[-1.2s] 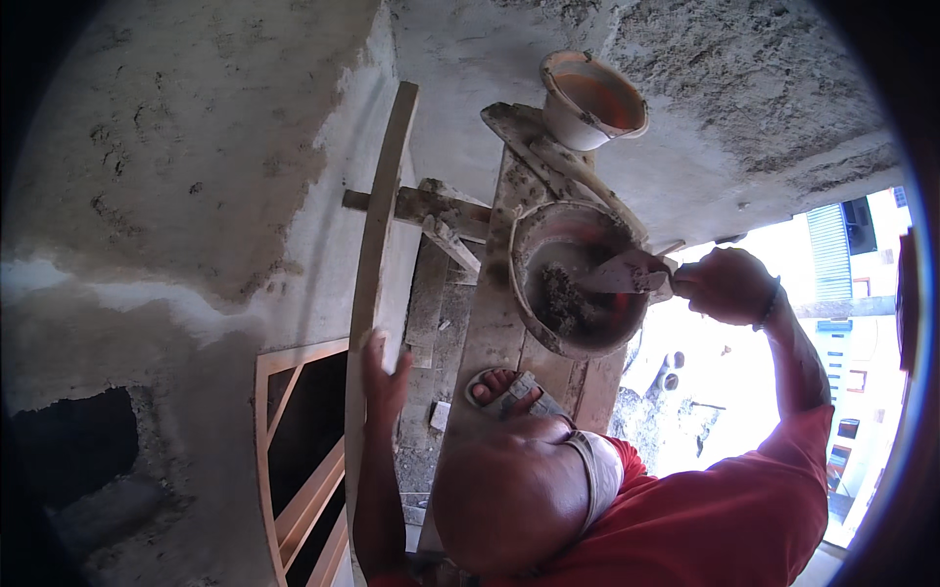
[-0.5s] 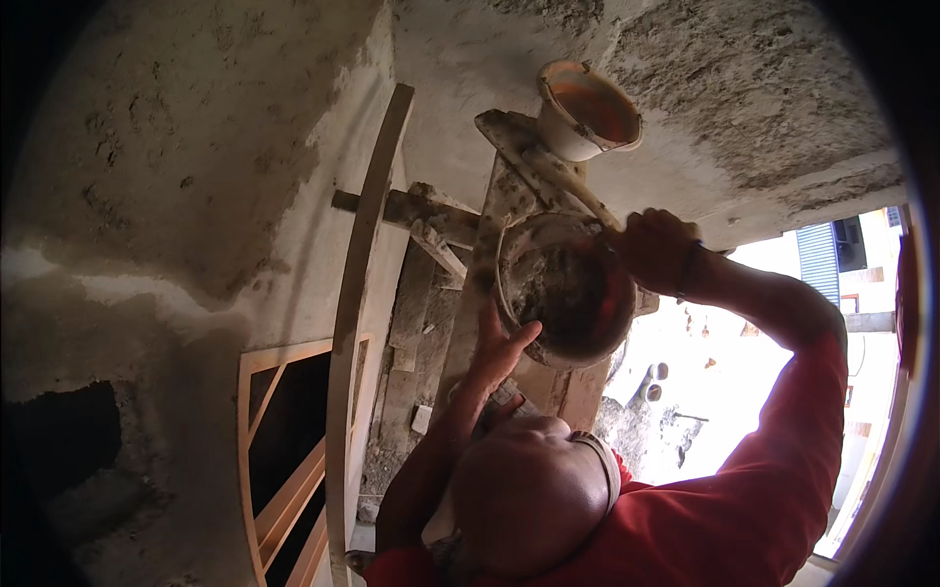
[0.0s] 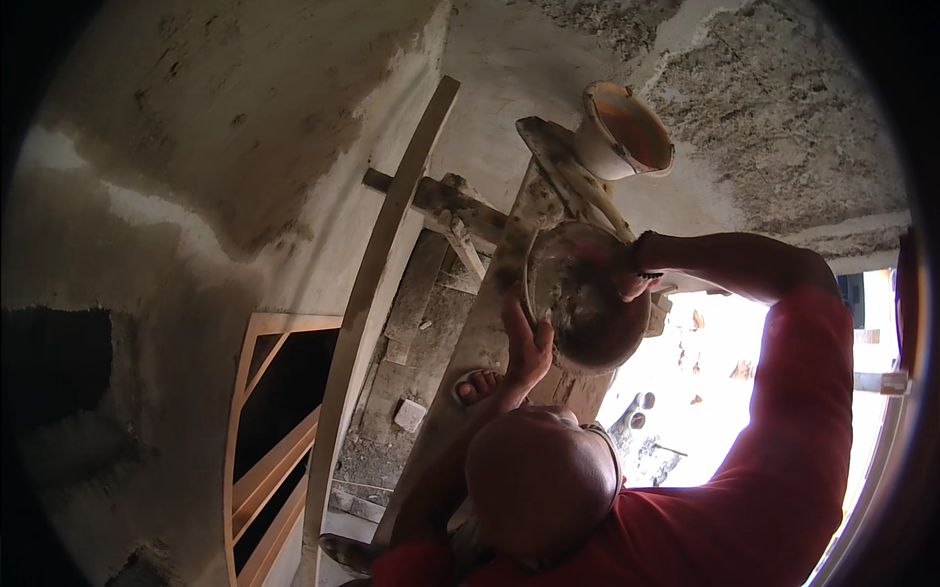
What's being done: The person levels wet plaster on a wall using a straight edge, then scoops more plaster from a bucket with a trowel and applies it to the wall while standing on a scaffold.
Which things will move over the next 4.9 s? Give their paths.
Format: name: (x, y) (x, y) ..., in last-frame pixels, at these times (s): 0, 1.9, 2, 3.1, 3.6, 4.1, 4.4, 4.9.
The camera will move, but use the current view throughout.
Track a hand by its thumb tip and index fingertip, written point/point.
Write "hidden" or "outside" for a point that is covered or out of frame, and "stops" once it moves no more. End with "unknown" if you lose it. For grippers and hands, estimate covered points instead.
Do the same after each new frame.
metal trowel: (590, 288) (614, 266) (592, 292) (594, 314) (594, 299) (590, 263) hidden hidden
right hand: (617, 301)/(604, 284) (636, 286)/(630, 267) (614, 297)/(611, 279) (597, 325)/(598, 288) (600, 319)/(581, 272) (613, 267)/(617, 259) (596, 271)/(600, 270) (604, 264)/(602, 254)

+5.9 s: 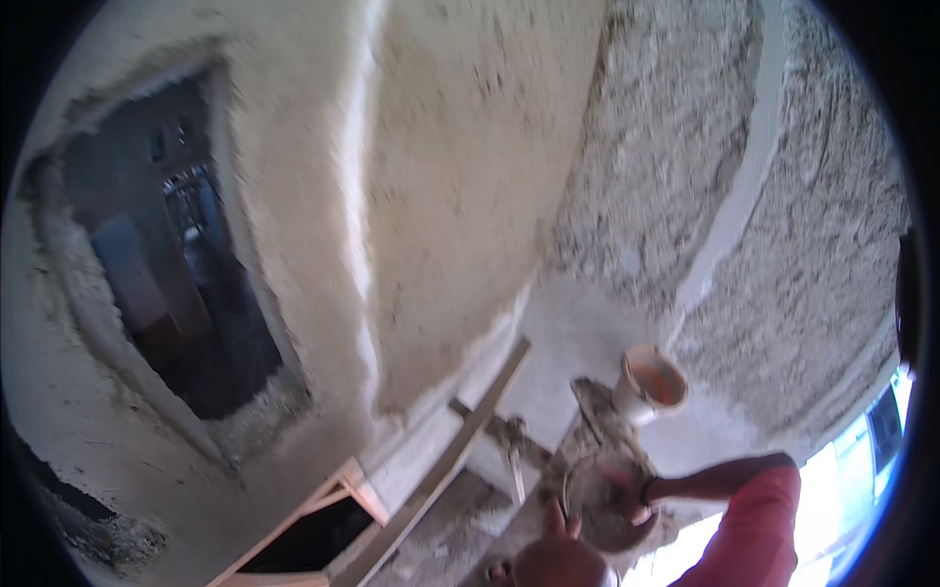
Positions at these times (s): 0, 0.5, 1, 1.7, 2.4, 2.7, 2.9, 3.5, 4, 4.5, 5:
metal trowel: hidden (618, 493) (626, 489) (652, 468) (661, 503) (676, 508) (628, 538) (613, 493) (599, 503) (611, 502) (569, 491)
right hand: (611, 495)/(614, 489) (634, 488)/(626, 477) (645, 503)/(642, 490) (677, 490)/(675, 483) (665, 522)/(664, 520) (677, 525)/(675, 534) (641, 549)/(641, 552) (619, 500)/(616, 490) (611, 509)/(602, 500) (620, 505)/(619, 478) (651, 486)/(650, 477)

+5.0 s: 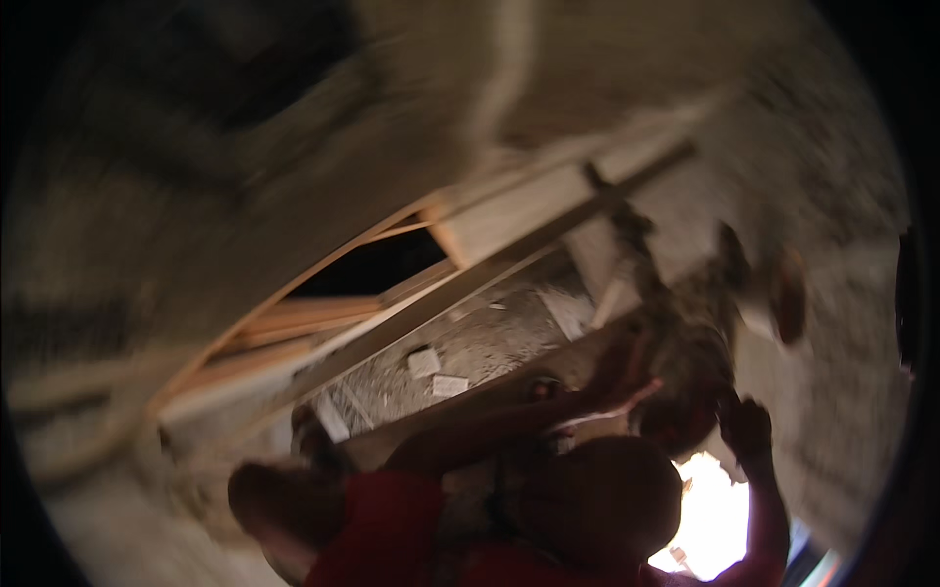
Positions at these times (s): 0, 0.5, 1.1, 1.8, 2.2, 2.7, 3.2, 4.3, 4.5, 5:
metal trowel: (660, 356) (631, 308) hidden hidden (611, 286) (472, 291) (414, 316) (321, 367) (442, 291) (778, 437)
left hand: (657, 386)/(646, 332) (546, 387)/(532, 343) outside outside outside outside outside outside outside outside/(304, 586)
right hand: (719, 415)/(725, 404) (667, 320)/(663, 307) (707, 302)/(698, 287) (737, 339)/(727, 319) (705, 305)/(687, 284) (568, 292)/(547, 267) (491, 318)/(488, 303) (352, 397)/(404, 297) (677, 200)/(624, 196) unknown

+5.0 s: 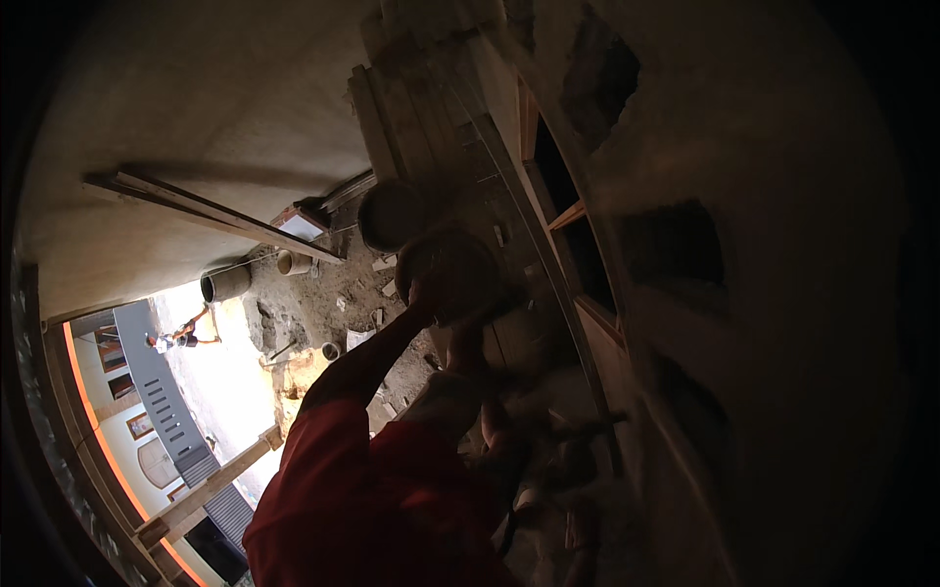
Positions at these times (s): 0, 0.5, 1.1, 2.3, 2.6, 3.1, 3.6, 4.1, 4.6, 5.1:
metal trowel: (576, 470) (561, 481) (507, 500) (444, 435) (476, 422) (481, 380) (490, 380) stops
mortar-filled bucket with wire handle: (446, 276) (499, 272) (566, 351) (519, 404) (517, 390) (516, 393) (521, 396) (517, 395) stops
left hand: (448, 283)/(447, 280) (517, 298)/(517, 291) (572, 352)/(564, 353) (512, 405)/(509, 398) (502, 388)/(498, 386) (511, 380)/(505, 377) (518, 382)/(513, 377) (515, 378)/(511, 376) stops
right hand: (567, 506)/(569, 497) (533, 520)/(530, 521) (486, 509)/(481, 507) (422, 432)/(423, 436) (458, 422)/(456, 424) (473, 381)/(472, 379) (484, 378)/(485, 379) stops

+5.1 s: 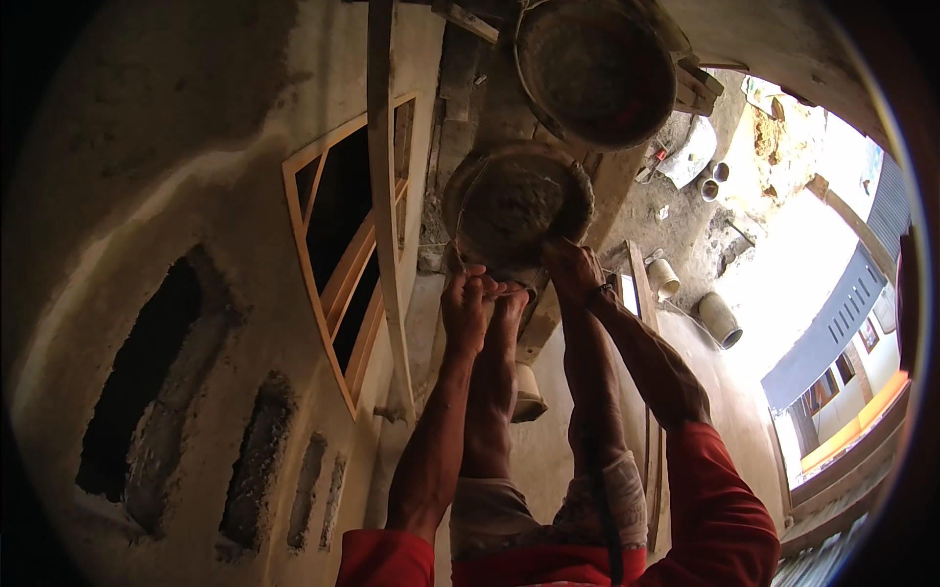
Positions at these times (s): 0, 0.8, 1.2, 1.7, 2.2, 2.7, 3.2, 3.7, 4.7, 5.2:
metal trowel: (540, 239) (597, 183) (611, 89) (631, 99) (626, 122) (539, 206) (550, 210) (541, 220) (558, 231) (620, 86)
right hand: (547, 259)/(550, 249) (625, 231)/(620, 226) (637, 124)/(641, 120) (632, 118)/(632, 112) (666, 191)/(653, 167) (563, 200)/(561, 183) (568, 220)/(564, 213) (557, 230)/(546, 223) (604, 255)/(592, 238) (652, 127)/(641, 108)

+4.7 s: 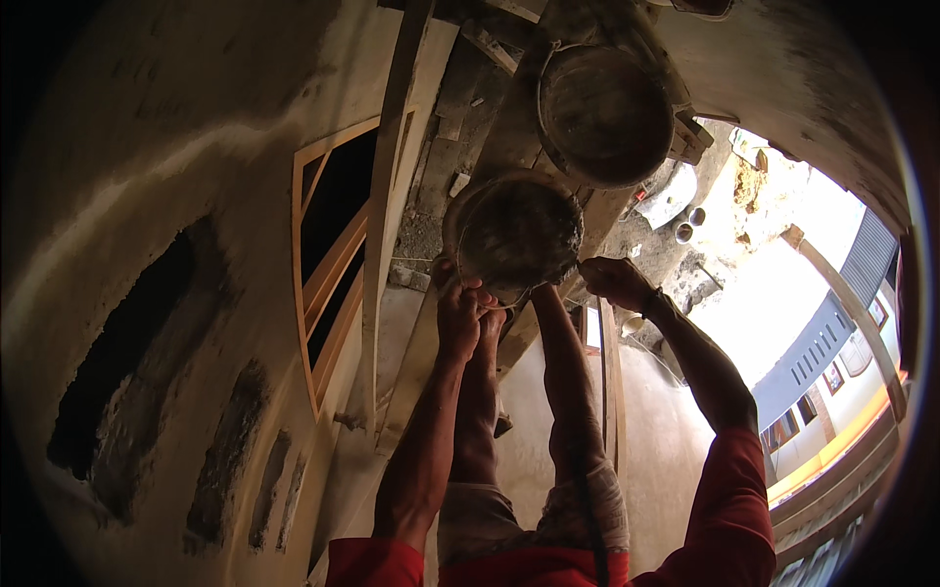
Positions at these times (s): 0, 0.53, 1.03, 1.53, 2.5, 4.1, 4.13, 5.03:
metal trowel: (551, 255) (627, 131) (604, 136) (614, 130) (627, 120) (618, 128) (622, 124) (638, 117)
left hand: (476, 290)/(479, 283) (478, 286)/(481, 280) (476, 292)/(484, 285) (497, 291)/(503, 281) (482, 287)/(489, 279) stops
right hand: (590, 281)/(581, 265) (650, 172)/(642, 153) (625, 167)/(619, 153) (629, 153)/(631, 147) (640, 138)/(649, 134) (636, 144)/(644, 148) (638, 138)/(647, 143) (667, 133)/(666, 122)

